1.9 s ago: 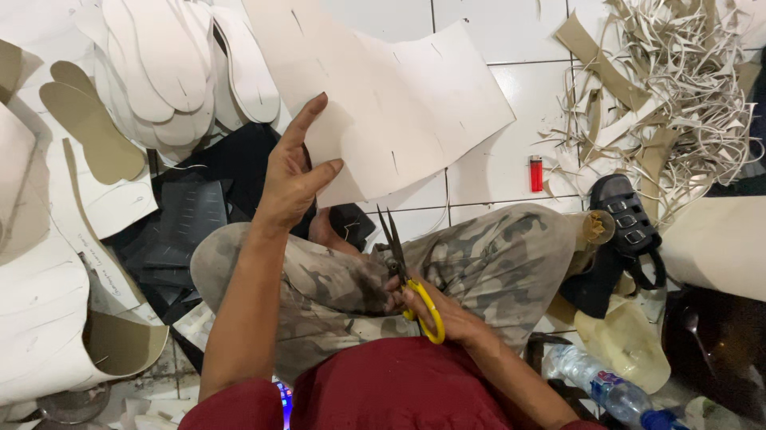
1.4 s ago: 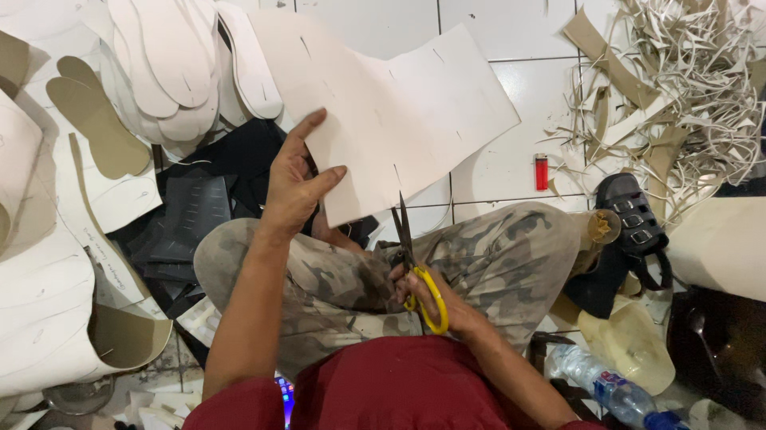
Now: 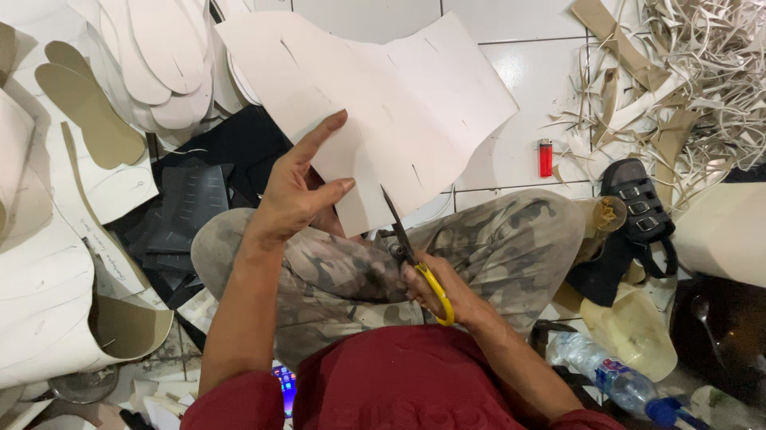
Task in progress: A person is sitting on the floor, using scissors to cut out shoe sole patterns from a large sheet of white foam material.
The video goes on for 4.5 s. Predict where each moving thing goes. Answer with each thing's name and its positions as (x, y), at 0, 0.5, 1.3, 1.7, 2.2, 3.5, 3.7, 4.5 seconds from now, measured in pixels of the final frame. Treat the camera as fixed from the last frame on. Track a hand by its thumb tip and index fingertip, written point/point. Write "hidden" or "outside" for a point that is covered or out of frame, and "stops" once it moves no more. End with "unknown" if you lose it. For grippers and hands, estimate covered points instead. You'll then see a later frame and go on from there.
yellow-handled scissors: (414, 260) (416, 252) (413, 243) (413, 246) (401, 262) (404, 251) (406, 250) (411, 242)
large white foam sheet: (373, 116) (373, 122) (378, 130) (386, 130) (387, 129) (384, 134) (383, 135) (390, 141)
left hand: (350, 181)/(336, 113) (364, 202)/(353, 135) (369, 205)/(359, 140) (360, 192)/(338, 128) (331, 166)/(323, 128) (339, 185)/(318, 129) (340, 184)/(320, 130) (352, 204)/(333, 142)
right hand: (409, 271)/(403, 278) (406, 255)/(405, 269) (403, 246)/(405, 266) (398, 253)/(403, 272) (406, 263)/(399, 303) (393, 252)/(392, 236) (401, 253)/(391, 268) (413, 248)/(406, 281)

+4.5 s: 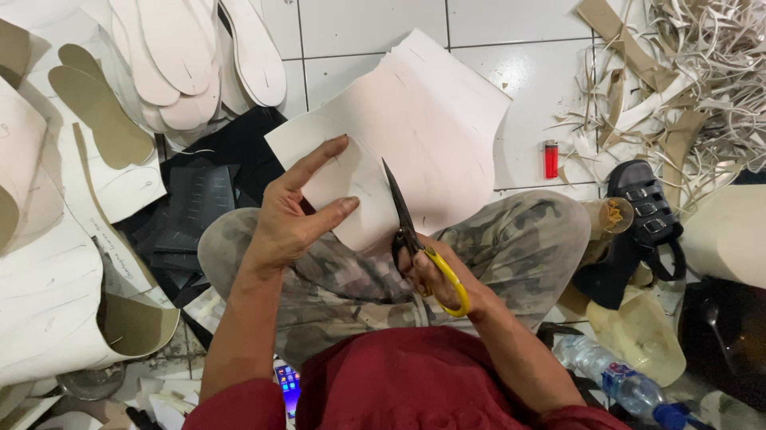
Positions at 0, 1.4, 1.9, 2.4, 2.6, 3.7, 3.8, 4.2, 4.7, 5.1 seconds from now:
yellow-handled scissors: (415, 242) (408, 223) (386, 216) (418, 226) (411, 250) (425, 268) (417, 236) (429, 229) stops
large white foam sheet: (395, 141) (405, 131) (409, 126) (420, 116) stops
white foam sole cutout: hidden hidden (330, 209) (339, 188) (329, 170) (355, 183) (352, 166) (373, 219) (377, 205) (380, 207)
left hand: (357, 204)/(338, 143) (361, 231)/(363, 181) (333, 214)/(316, 167) (355, 220)/(340, 164) (348, 207)/(325, 151) (375, 213)/(363, 168) (357, 204)/(358, 179) (374, 217)/(370, 170) (377, 216)/(372, 167) (379, 217)/(376, 168)
right hand: (417, 248)/(410, 281) (403, 229)/(399, 255) (375, 227)/(378, 247) (405, 235)/(405, 267) (397, 264)/(396, 272) (414, 290)/(398, 261) (409, 245)/(400, 267) (419, 243)/(399, 209) (420, 232)/(400, 226) (427, 223)/(408, 238)

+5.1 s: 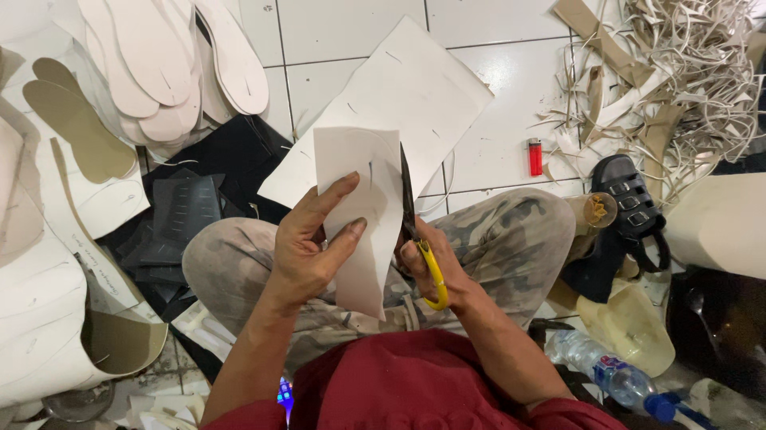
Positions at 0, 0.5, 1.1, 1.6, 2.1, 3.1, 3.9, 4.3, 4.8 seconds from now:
yellow-handled scissors: (415, 233) (415, 237) (424, 231) (431, 235) (441, 238) (450, 245) (442, 213) (443, 204) (419, 234)
white foam sole cutout: (361, 215) (354, 202) (362, 226) (354, 229) (348, 236) (343, 248) (324, 99) (363, 177) (350, 171)
left hand: (361, 225)/(355, 176) (353, 223)/(346, 177) (366, 233)/(368, 190) (354, 238)/(363, 193) (342, 244)/(358, 200) (336, 259)/(371, 225) (359, 178)/(327, 153) (396, 212)/(381, 181) (399, 202)/(376, 165)
right hand: (410, 229)/(393, 243) (410, 244)/(406, 258) (418, 242)/(406, 245) (424, 247)/(427, 253) (435, 253)/(447, 257) (438, 259)/(455, 262) (431, 221)/(413, 230) (426, 215)/(412, 226) (404, 252)/(386, 238)

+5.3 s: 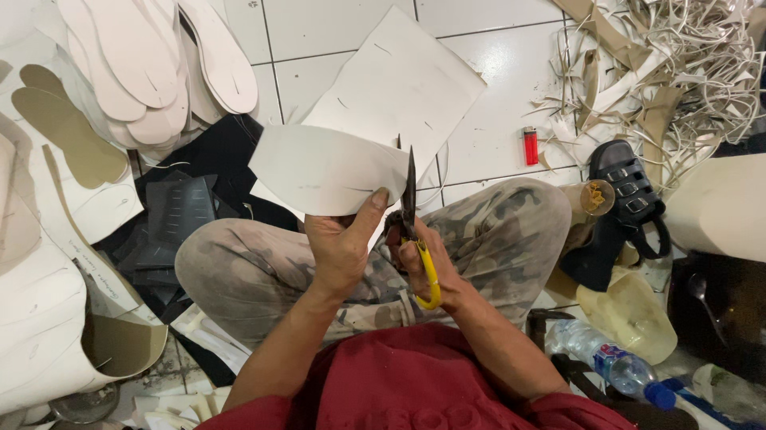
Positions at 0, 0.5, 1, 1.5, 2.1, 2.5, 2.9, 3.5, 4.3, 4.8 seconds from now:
yellow-handled scissors: (412, 227) (421, 235) (427, 238) (428, 236) (436, 219) (419, 241) (419, 240) (410, 261) (425, 259) (437, 284)
white foam sole cutout: (330, 170) (322, 162) (313, 163) (321, 163) (348, 168) (374, 187) (343, 190) (335, 176) (360, 205) (367, 204)
left hand: (386, 199)/(363, 165) (380, 204)/(361, 167) (370, 211)/(359, 171) (373, 221)/(366, 181) (384, 254)/(385, 215) (357, 213)/(320, 146) (350, 214)/(330, 154) (349, 212)/(328, 156) (359, 211)/(346, 157) (365, 210)/(348, 156)
right hand: (405, 241)/(387, 244) (414, 245)/(405, 251) (419, 247)/(423, 255) (421, 243)/(424, 252) (425, 232)/(414, 240) (398, 263)/(395, 261) (402, 255)/(398, 272) (399, 270)/(398, 278) (411, 272)/(379, 238) (408, 281)/(404, 269)

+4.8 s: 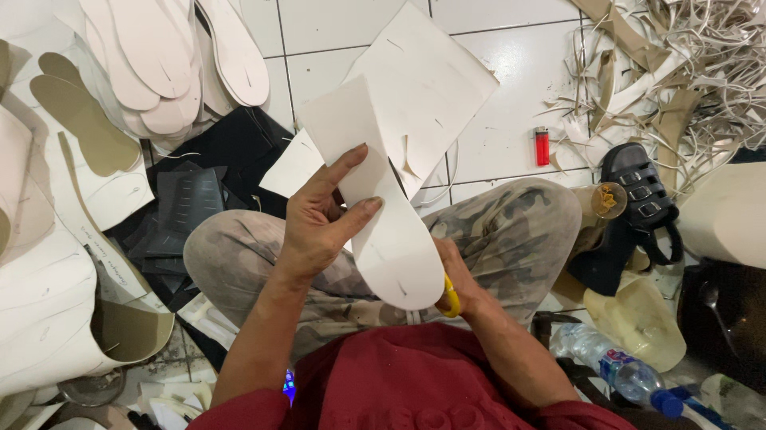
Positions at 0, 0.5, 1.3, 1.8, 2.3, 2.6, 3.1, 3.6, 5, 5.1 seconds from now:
yellow-handled scissors: (444, 281) (397, 181) (416, 207) (421, 232) (425, 223) (429, 226) (437, 228) (451, 235) (412, 221) (414, 221)
white foam sole cutout: (377, 197) (379, 212) (396, 227) (384, 219) (383, 221) (375, 228) (364, 230) (357, 233) (337, 160) (337, 160)
left hand: (375, 203)/(360, 149) (363, 200)/(356, 162) (385, 210)/(381, 170) (379, 204)/(374, 160) (388, 219)/(387, 175) (379, 224)/(380, 179) (369, 225)/(379, 184) (365, 230)/(379, 191) (394, 185)/(372, 155) (396, 185)/(375, 158)
right hand: (414, 277)/(411, 265) (412, 271)/(405, 245) (402, 251)/(401, 200) (414, 237)/(413, 239) (417, 230)/(405, 228) (422, 231)/(417, 239) (429, 241)/(441, 242) (442, 245)/(457, 247) (403, 235)/(383, 226) (408, 232)/(386, 230)

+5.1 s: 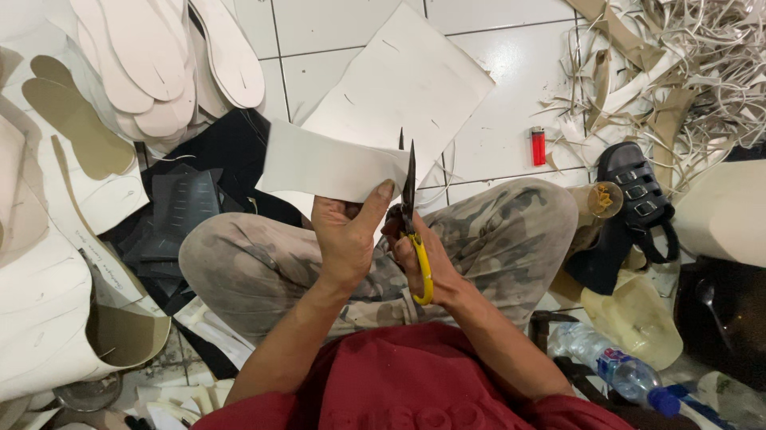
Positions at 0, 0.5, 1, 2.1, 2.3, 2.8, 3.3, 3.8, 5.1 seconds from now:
yellow-handled scissors: (409, 223) (417, 226) (427, 232) (434, 239) (430, 235) (441, 224) (439, 207) (439, 203) (417, 258)
large white foam sheet: (393, 105) (393, 105) (393, 105) (393, 105) (393, 105) (393, 105) (393, 105) (393, 105) (327, 113)
white foam sole cutout: (332, 164) (330, 160) (321, 154) (318, 152) (322, 152) (329, 152) (129, 51) (113, 39) (113, 39)
left hand: (391, 188)/(370, 161) (389, 191)/(366, 162) (383, 196)/(361, 164) (372, 207)/(364, 175) (378, 211)/(372, 179) (379, 214)/(370, 173) (150, 90)/(107, 78) (313, 211)/(302, 180) (342, 192)/(326, 125)
right hand: (404, 235)/(382, 232) (412, 234)/(394, 242) (423, 239)/(421, 247) (425, 254)/(438, 251) (421, 249)/(432, 247) (435, 233)/(434, 246) (434, 211)/(434, 232) (433, 204)/(426, 229) (415, 267)/(398, 267)

